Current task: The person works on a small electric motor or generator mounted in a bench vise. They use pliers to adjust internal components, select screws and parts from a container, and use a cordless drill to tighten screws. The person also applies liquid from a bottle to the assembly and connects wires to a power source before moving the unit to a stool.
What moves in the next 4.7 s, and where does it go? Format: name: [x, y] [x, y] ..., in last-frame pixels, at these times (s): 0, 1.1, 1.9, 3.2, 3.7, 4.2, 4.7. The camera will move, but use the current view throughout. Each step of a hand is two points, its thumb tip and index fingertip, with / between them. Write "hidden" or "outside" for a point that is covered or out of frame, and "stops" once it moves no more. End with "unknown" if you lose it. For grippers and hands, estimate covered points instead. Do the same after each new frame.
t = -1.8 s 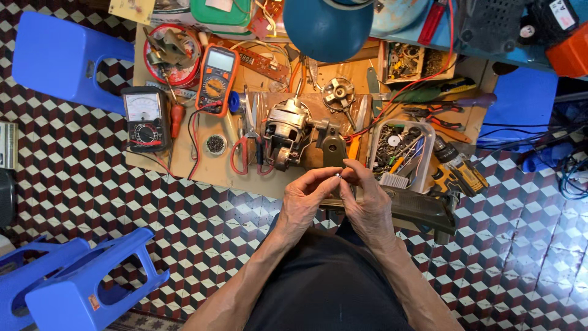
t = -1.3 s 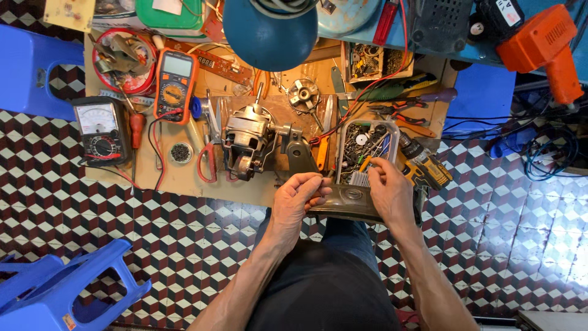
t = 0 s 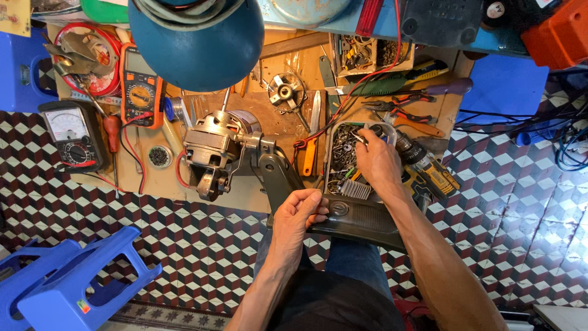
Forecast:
left hand: [315, 195]/[321, 196] [314, 198]/[320, 197] [317, 194]/[322, 193] [319, 196]/[326, 195] [320, 196]/[327, 194] [321, 194]/[328, 192] [330, 196]/[333, 192]
right hand: [358, 143]/[360, 131] [346, 143]/[347, 133] [359, 154]/[352, 148] [353, 147]/[360, 119] [346, 164]/[341, 142] [355, 174]/[349, 157] [360, 160]/[357, 140]

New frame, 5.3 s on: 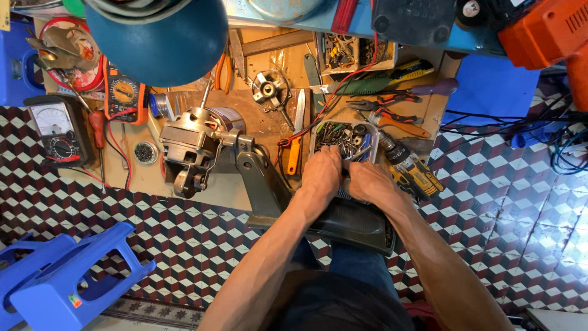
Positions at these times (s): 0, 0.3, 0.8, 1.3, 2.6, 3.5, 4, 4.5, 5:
small metal screw: hidden hidden hidden [355, 160] [350, 162] [350, 162] [344, 165] stops
dark metal washer: hidden hidden hidden [353, 158] hidden hidden hidden [344, 167] [341, 160]
left hand: [333, 158]/[334, 154] [342, 147]/[337, 134] [348, 135]/[342, 132] [356, 176]/[351, 168] [344, 164]/[347, 168] [343, 165]/[344, 168] [340, 169]/[336, 167] [335, 160]/[336, 162] [333, 164]/[336, 158]
right hand: [351, 181]/[348, 171] [362, 180]/[357, 162] [388, 187]/[377, 167] [368, 159]/[356, 155] [358, 162]/[351, 165] [355, 164]/[354, 160] [350, 166]/[352, 162] [351, 160]/[345, 161] [349, 160]/[344, 160]

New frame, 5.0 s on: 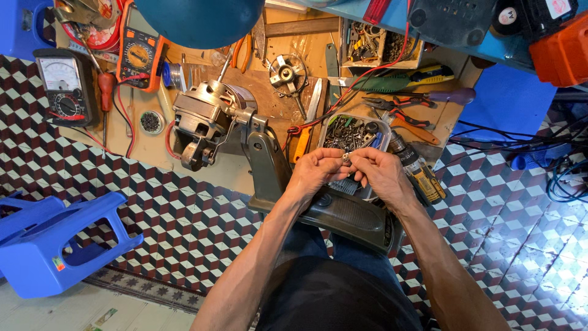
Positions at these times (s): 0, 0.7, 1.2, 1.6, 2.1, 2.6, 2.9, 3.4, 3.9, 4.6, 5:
left hand: [338, 159]/[341, 155] [340, 164]/[336, 145] [344, 165]/[339, 148] [342, 164]/[340, 153] [341, 162]/[338, 151] [339, 161]/[336, 152] [341, 160]/[341, 151] [340, 151]/[342, 134] [343, 144]/[340, 134] [346, 155]/[337, 131] [341, 159]/[325, 130]
right hand: [355, 158]/[349, 158] [349, 159]/[345, 162] [353, 160]/[345, 158] [353, 157]/[345, 161] [353, 155]/[346, 157] [345, 153]/[341, 158] [350, 151]/[345, 156] [353, 153]/[351, 155] [355, 160]/[357, 152] stops

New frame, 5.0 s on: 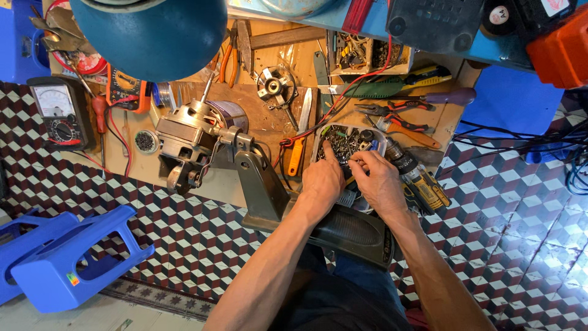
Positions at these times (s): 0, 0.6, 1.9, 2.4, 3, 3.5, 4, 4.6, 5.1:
left hand: [338, 169]/[320, 140] [344, 153]/[333, 137] [350, 133]/[343, 133] [321, 171]/[323, 161] [306, 176]/[310, 176] [313, 179]/[318, 179] [318, 176]/[322, 175] stops
right hand: [350, 163]/[354, 159] [356, 164]/[357, 158] [371, 171]/[369, 161] [372, 162]/[369, 155] [335, 140]/[333, 131] [348, 136]/[348, 132] [334, 129]/[335, 122] [331, 125]/[333, 121] [331, 127]/[335, 127]

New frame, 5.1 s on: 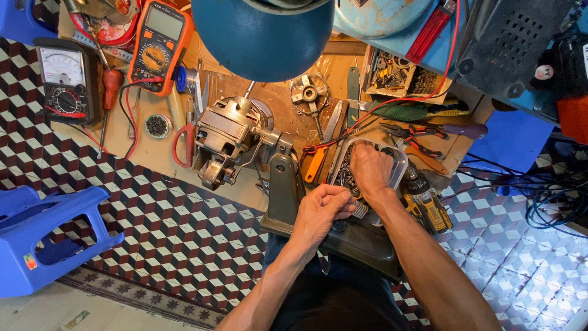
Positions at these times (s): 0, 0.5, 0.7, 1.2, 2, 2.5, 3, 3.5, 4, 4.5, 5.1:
small metal screw: hidden hidden hidden hidden [364, 196] [365, 185] [364, 184] [370, 183] [351, 181] [341, 182] [312, 219]
small shiny washer: hidden [360, 166] [367, 174] hidden hidden [365, 184] [364, 184] [370, 183] [351, 180] [341, 181] hidden
left hand: [345, 193]/[348, 194] [351, 180]/[349, 177] [360, 182]/[361, 167] [367, 208]/[370, 198] [353, 193]/[361, 190] [356, 187]/[364, 183] [353, 186]/[365, 185] [358, 191]/[367, 181] [338, 181]/[350, 181] [330, 183]/[342, 183] [298, 222]/[310, 219]
right hand: [356, 148]/[358, 149] [362, 166]/[359, 164] [370, 179]/[365, 178] [374, 194]/[368, 195] [370, 210]/[372, 197] [374, 191]/[369, 184] [373, 189]/[367, 184] [379, 192]/[372, 184] [362, 202]/[357, 184] [386, 196]/[373, 182] [392, 210]/[381, 209]

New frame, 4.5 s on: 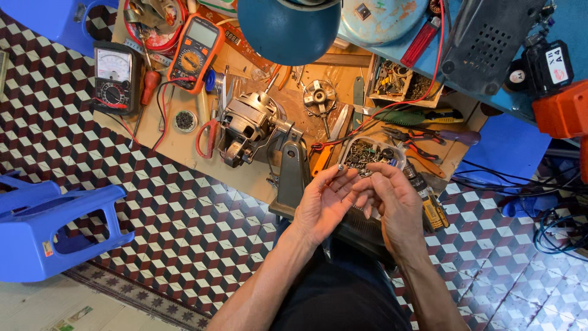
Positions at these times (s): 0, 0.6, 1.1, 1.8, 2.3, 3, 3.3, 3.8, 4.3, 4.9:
small metal screw: [341, 167] [314, 195] [248, 199] [231, 181] [228, 174] [225, 174] [225, 172] [228, 169] stops
left hand: [331, 167]/[342, 169] [302, 196]/[313, 196] [242, 195]/[248, 202] [209, 184]/[219, 184] [221, 186]/[192, 148] [222, 180]/[195, 145] [223, 180]/[197, 144] [224, 177]/[196, 141] [221, 177]/[196, 139] [218, 175]/[191, 138]
right hand: [378, 176]/[368, 167] [384, 191]/[376, 193] [244, 209]/[249, 200] [233, 186]/[236, 179] [231, 180]/[233, 174] [230, 178]/[229, 173] [231, 176]/[228, 175] [235, 168]/[231, 177] [236, 162]/[232, 181] [241, 168]/[231, 177]

